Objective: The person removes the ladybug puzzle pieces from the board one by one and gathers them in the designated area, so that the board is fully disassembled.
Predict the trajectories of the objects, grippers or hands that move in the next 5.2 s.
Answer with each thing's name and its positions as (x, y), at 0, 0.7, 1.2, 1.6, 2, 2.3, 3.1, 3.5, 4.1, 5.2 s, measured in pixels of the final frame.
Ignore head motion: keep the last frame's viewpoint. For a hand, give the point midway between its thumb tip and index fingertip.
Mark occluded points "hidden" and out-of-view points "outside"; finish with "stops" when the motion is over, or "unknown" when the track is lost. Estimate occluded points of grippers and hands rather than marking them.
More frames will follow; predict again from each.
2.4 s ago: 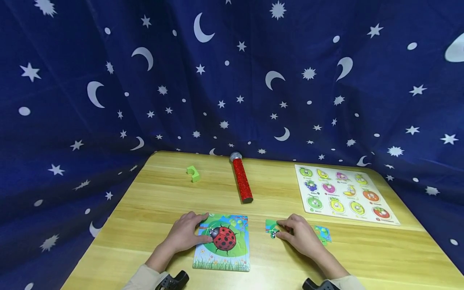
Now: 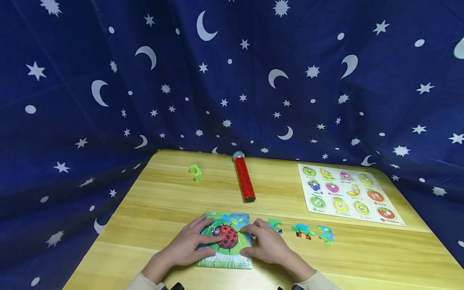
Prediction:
red and light green puzzle piece: (239, 238) (239, 238) (239, 236) (238, 236) (239, 235) (239, 236) (240, 233) (264, 239) (311, 243) (330, 254)
right hand: (246, 245) (246, 244) (246, 244) (247, 241) (247, 242) (247, 242) (251, 240) (273, 246) (323, 251) (345, 262)

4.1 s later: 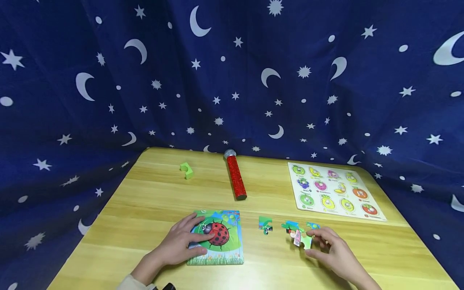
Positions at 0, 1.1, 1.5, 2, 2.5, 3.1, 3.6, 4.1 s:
red and light green puzzle piece: (302, 239) (318, 250) stops
right hand: (312, 247) (332, 256) (333, 256) (333, 257) (333, 256) (331, 250) (248, 242) (224, 241)

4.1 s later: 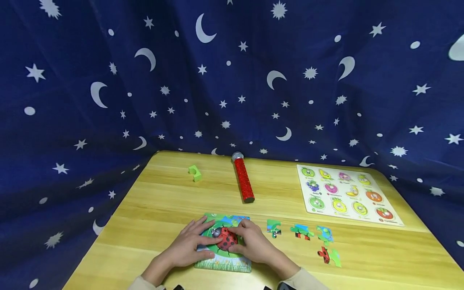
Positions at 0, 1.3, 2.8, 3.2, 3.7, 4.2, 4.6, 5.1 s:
red black-spotted puzzle piece: (226, 239) (226, 238) (225, 237) (225, 237) (227, 234) (284, 240) (319, 248) (305, 254)
left hand: (224, 251) (219, 239) unknown
right hand: (231, 243) (234, 246) (234, 245) (233, 242) (236, 240) (296, 246) (331, 255) (317, 260)

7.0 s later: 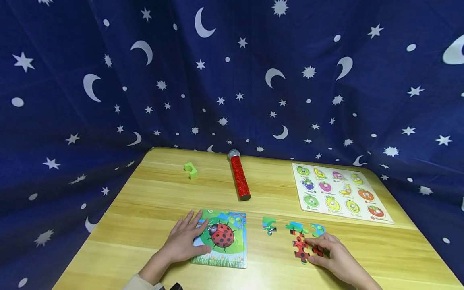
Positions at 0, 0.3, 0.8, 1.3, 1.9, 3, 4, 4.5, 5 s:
green ladybug-head puzzle piece: (207, 234) (207, 234) (207, 234) (207, 234) (208, 233) (208, 233) (278, 232) (281, 244) (272, 246)
right hand: (312, 253) (311, 253) (283, 239) (220, 240) (219, 244) (218, 240) (290, 241) (295, 252) (286, 253)

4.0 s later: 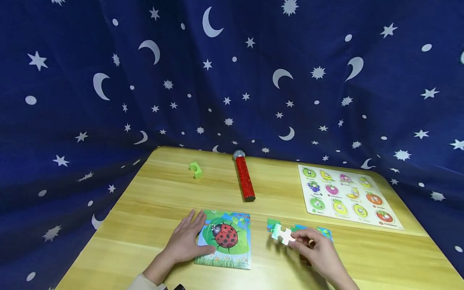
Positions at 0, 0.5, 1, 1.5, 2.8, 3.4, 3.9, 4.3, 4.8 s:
green ladybug-head puzzle piece: (283, 234) (286, 247) (277, 249) stops
right hand: (296, 244) (300, 256) (291, 256) (290, 257) (286, 257) (248, 252) (242, 256) stops

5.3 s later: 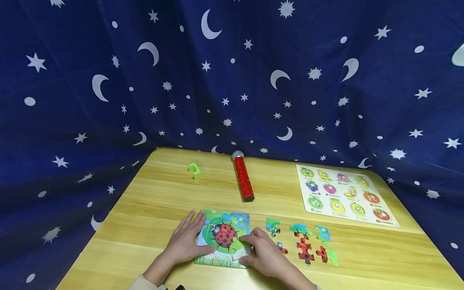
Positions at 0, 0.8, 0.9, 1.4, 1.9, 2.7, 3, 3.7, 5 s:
light green and white corner puzzle piece: (238, 250) (236, 244) (236, 244) (238, 244) (304, 265) (338, 282) (338, 284) stops
right hand: (243, 255) (242, 252) (242, 248) (246, 250) (313, 273) outside outside stops

